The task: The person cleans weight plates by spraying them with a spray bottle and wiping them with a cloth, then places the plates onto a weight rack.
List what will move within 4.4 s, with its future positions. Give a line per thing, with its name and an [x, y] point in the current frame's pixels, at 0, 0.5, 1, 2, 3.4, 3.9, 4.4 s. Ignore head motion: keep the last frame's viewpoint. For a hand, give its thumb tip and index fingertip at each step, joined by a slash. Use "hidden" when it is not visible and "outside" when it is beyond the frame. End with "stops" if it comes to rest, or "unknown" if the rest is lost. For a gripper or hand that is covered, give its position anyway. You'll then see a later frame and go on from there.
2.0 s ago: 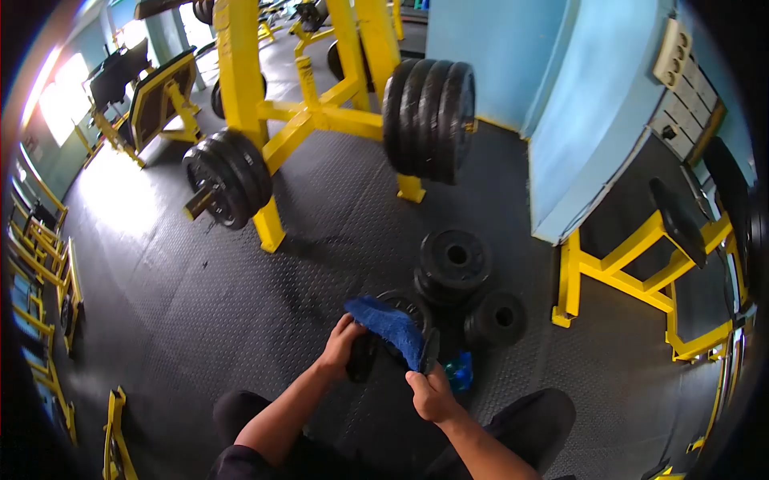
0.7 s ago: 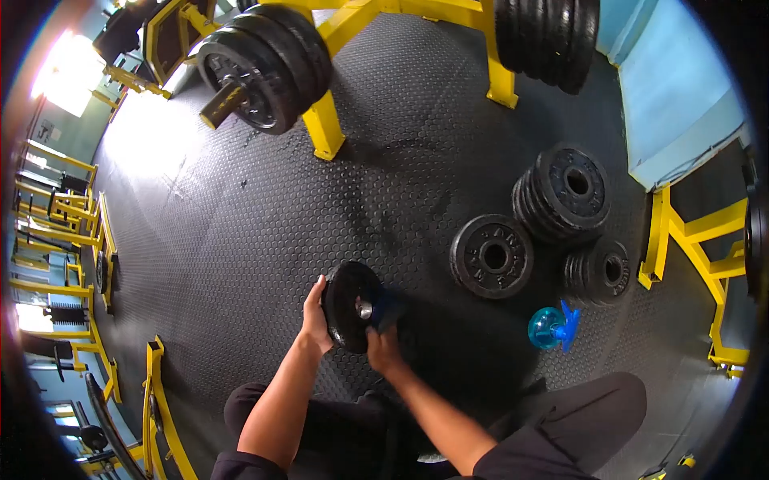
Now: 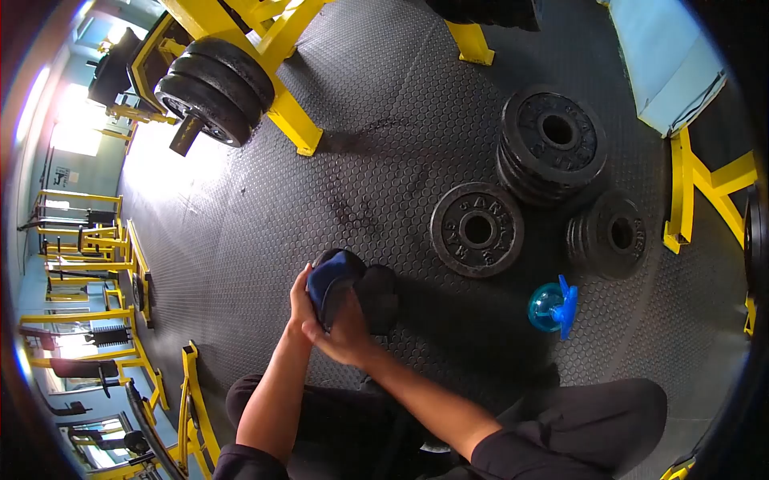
blue cloth: [338, 280] [377, 305] [359, 291] [416, 312] stops
small black weight plate: [327, 276] [344, 293] [347, 290] [366, 312] hidden hidden hidden
left hand: [309, 265]/[340, 266] [313, 264]/[338, 267] [331, 265]/[335, 289] [354, 336]/[346, 304] unknown
right hand: [310, 317]/[324, 290] [349, 327]/[359, 302] [343, 316]/[348, 290] [415, 268]/[404, 283] unknown

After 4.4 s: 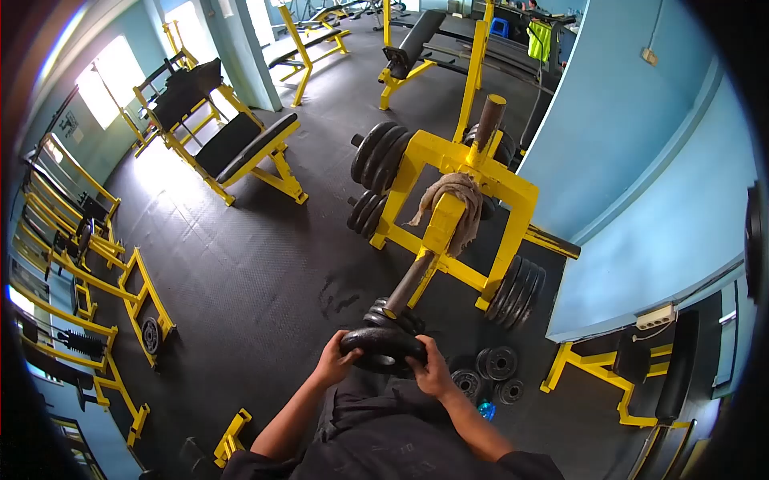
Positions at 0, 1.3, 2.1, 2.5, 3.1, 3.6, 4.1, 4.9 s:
small black weight plate: [383, 349] [401, 294] [418, 266] [420, 264] [427, 254] stops
left hand: [363, 349]/[356, 338] [385, 297]/[384, 278] [403, 269]/[402, 254] [405, 267]/[404, 253] [414, 256]/[411, 244] [355, 301]/[351, 301] [350, 372]/[345, 373] [383, 464]/[381, 462]

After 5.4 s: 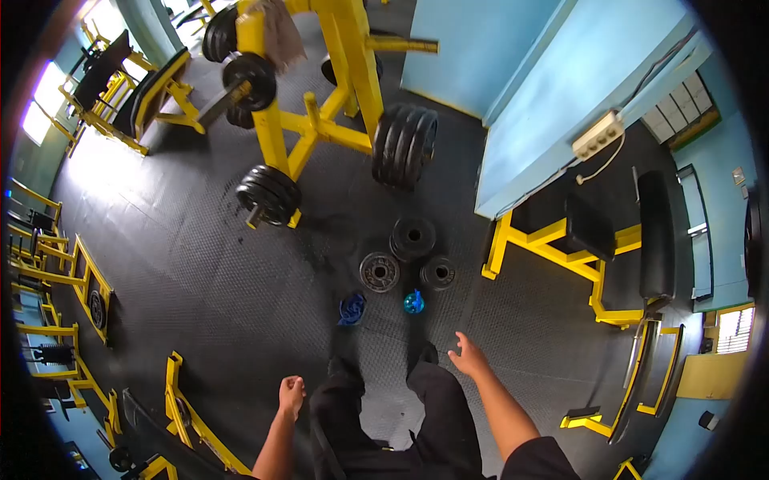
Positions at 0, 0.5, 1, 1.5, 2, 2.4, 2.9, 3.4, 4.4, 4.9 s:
blue cloth: [352, 308] [352, 308] [352, 308] [352, 308] [351, 312] [347, 312] [361, 311] [389, 300] [379, 260] [378, 287]
left hand: [299, 381]/[299, 382] [348, 314]/[342, 308] [366, 293]/[364, 280] [357, 300]/[355, 290] [359, 305]/[358, 292] [354, 304]/[353, 293] [383, 297]/[381, 294] [386, 280]/[387, 276] [358, 265]/[359, 264] [353, 256]/[355, 250]
right hand: [449, 355]/[460, 336] [418, 322]/[423, 290] [402, 301]/[403, 290] [398, 296]/[399, 292] [404, 295]/[404, 289] [412, 294]/[411, 285] [404, 298]/[404, 288] [391, 303]/[388, 301] [367, 267]/[375, 264] [372, 301]/[372, 293]

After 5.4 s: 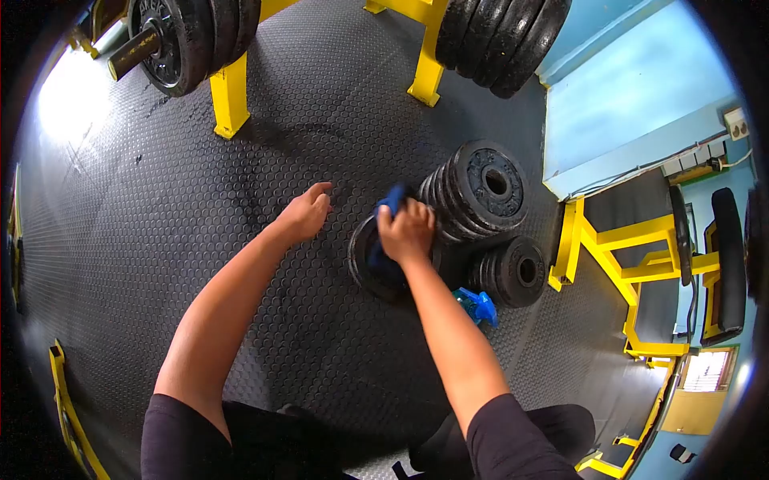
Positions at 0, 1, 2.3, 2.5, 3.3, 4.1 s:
blue cloth: [389, 216] [367, 249] [423, 337] [391, 314] [276, 256] [315, 266]
small black weight plate: [389, 254] [389, 254] [437, 312] [375, 345] [276, 306] [308, 308]
left hand: [322, 198]/[327, 186] [328, 201]/[328, 185] [408, 333]/[374, 299] [355, 318]/[333, 321] [241, 268]/[272, 274] [257, 261]/[291, 269]
right hand: [383, 212]/[393, 210] [350, 292]/[351, 280] [442, 333]/[425, 321] [382, 338]/[365, 335] [253, 270]/[259, 261] [274, 283]/[293, 261]

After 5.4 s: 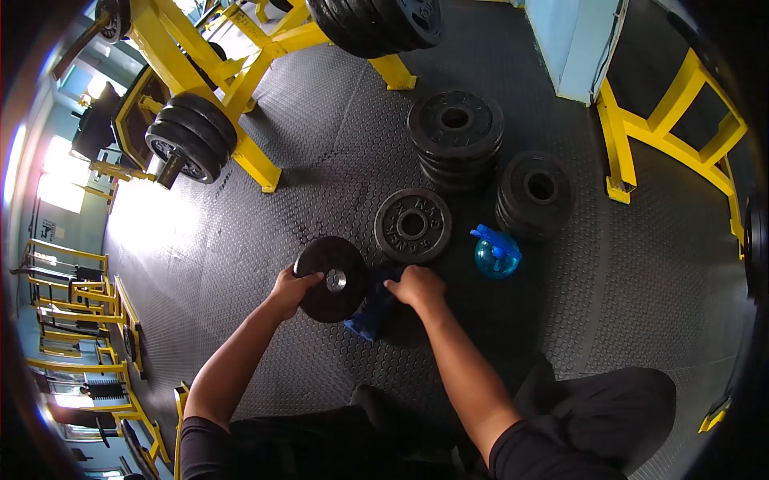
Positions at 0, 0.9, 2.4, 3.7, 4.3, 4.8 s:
small black weight plate: [330, 280] [330, 302] hidden hidden [78, 51] [92, 32]
left hand: [322, 277]/[319, 268] [311, 315]/[306, 300] unknown
right hand: [390, 281]/[408, 282] [379, 274]/[350, 277] unknown

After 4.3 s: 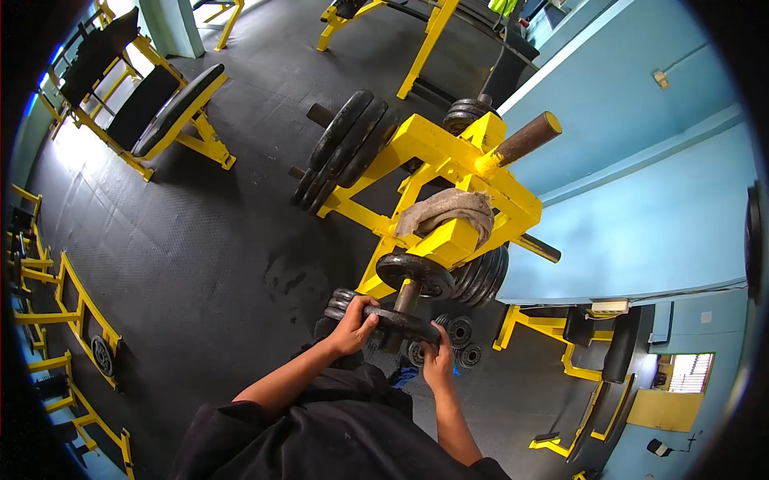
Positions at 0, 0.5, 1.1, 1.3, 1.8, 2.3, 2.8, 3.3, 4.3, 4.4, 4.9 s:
small black weight plate: [400, 324] [409, 303] [417, 284] [415, 282] [416, 291] [416, 291] [416, 291] [416, 291] hidden hidden hidden
left hand: [377, 316]/[377, 306] [387, 293]/[370, 259] [395, 277]/[384, 249] [389, 276]/[379, 253] [356, 354]/[349, 352] [400, 406]/[395, 402] [428, 412]/[419, 400] [454, 422]/[439, 414] [445, 392]/[442, 377] [445, 393]/[444, 376] [460, 386]/[453, 370]
right hand: [423, 343]/[434, 327] [431, 321]/[455, 302] [436, 306]/[458, 290] [440, 330]/[457, 312] [408, 458]/[406, 458] outside [487, 463]/[487, 460] [507, 437]/[505, 435] [452, 376]/[453, 365] [452, 373]/[453, 365] [456, 387]/[457, 375]

